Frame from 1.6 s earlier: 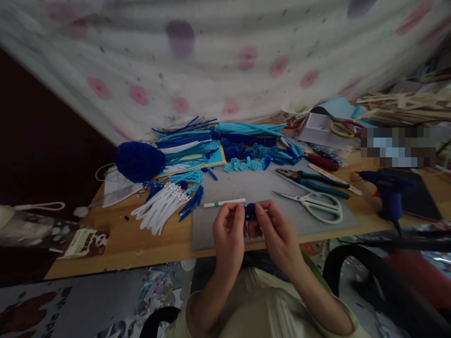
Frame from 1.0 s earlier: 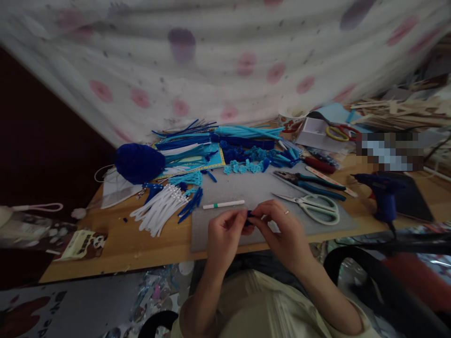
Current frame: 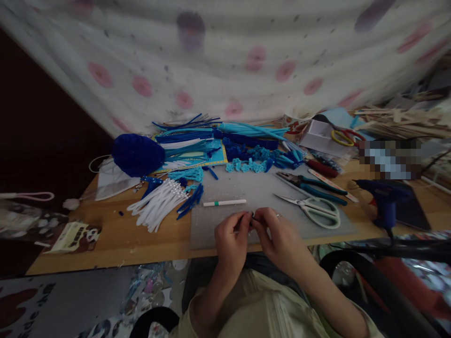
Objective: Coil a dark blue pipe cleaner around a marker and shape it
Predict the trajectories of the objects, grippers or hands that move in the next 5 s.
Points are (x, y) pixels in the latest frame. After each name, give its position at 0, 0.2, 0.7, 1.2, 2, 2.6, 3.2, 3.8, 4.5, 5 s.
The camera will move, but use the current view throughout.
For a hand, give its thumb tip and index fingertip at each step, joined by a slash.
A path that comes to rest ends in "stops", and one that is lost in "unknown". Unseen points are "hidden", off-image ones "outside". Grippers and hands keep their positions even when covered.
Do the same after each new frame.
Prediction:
dark blue coiled pipe cleaner: (252, 217) (249, 222) (250, 222) (246, 216) (250, 220) (247, 226) (258, 228) (243, 216) (248, 217) (252, 222)
left hand: (249, 212)/(253, 219) (248, 214)/(252, 222) (249, 227)/(251, 225) (244, 210)/(244, 216) (248, 222)/(252, 216) (243, 215)/(244, 222) (257, 222)/(253, 224) (239, 216)/(238, 209) (242, 216)/(241, 213) (249, 216)/(250, 220)
right hand: (257, 221)/(254, 224) (254, 224)/(253, 234) (248, 221)/(259, 231) (254, 220)/(249, 221) (253, 218)/(258, 234) (260, 231)/(249, 224) (266, 226)/(259, 229) (246, 210)/(250, 225) (253, 218)/(255, 233) (257, 219)/(260, 232)

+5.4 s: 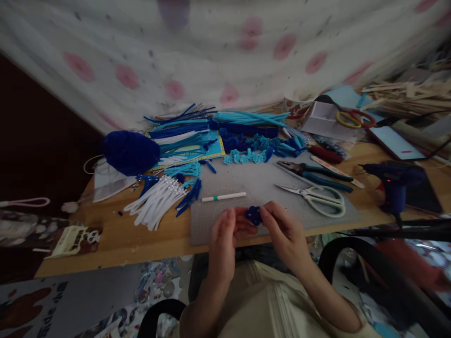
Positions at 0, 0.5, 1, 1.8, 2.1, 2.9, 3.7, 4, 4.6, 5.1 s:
dark blue coiled pipe cleaner: (254, 216) (254, 221) (249, 219) (247, 218) (245, 218) (252, 229) (257, 228) (253, 222) (254, 216) (247, 218)
left hand: (238, 207)/(248, 211) (256, 223)/(251, 210) (247, 212)/(248, 213) (243, 214)/(245, 215) (250, 220)/(250, 218) (255, 231)/(256, 229) (255, 230)/(251, 227) (261, 219)/(257, 226) (258, 210)/(257, 221) (248, 223)/(251, 222)
right hand: (261, 210)/(263, 226) (262, 212)/(264, 225) (254, 218)/(256, 222) (250, 216)/(251, 220) (250, 211)/(251, 223) (254, 222)/(258, 236) (269, 228)/(253, 221) (273, 227)/(256, 226) (269, 227)/(256, 225) (256, 220)/(255, 226)

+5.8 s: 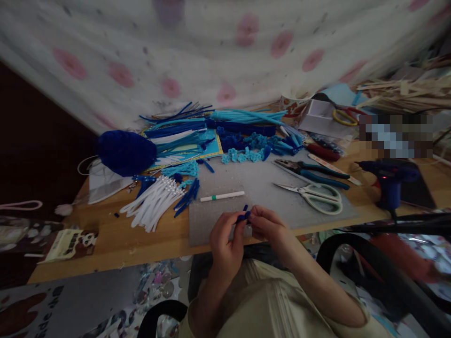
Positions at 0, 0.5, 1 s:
left hand: (241, 220)/(248, 215) (243, 215)/(244, 208) (252, 219)/(248, 210)
right hand: (246, 214)/(255, 223) (254, 215)/(253, 221) (256, 212)/(258, 226)

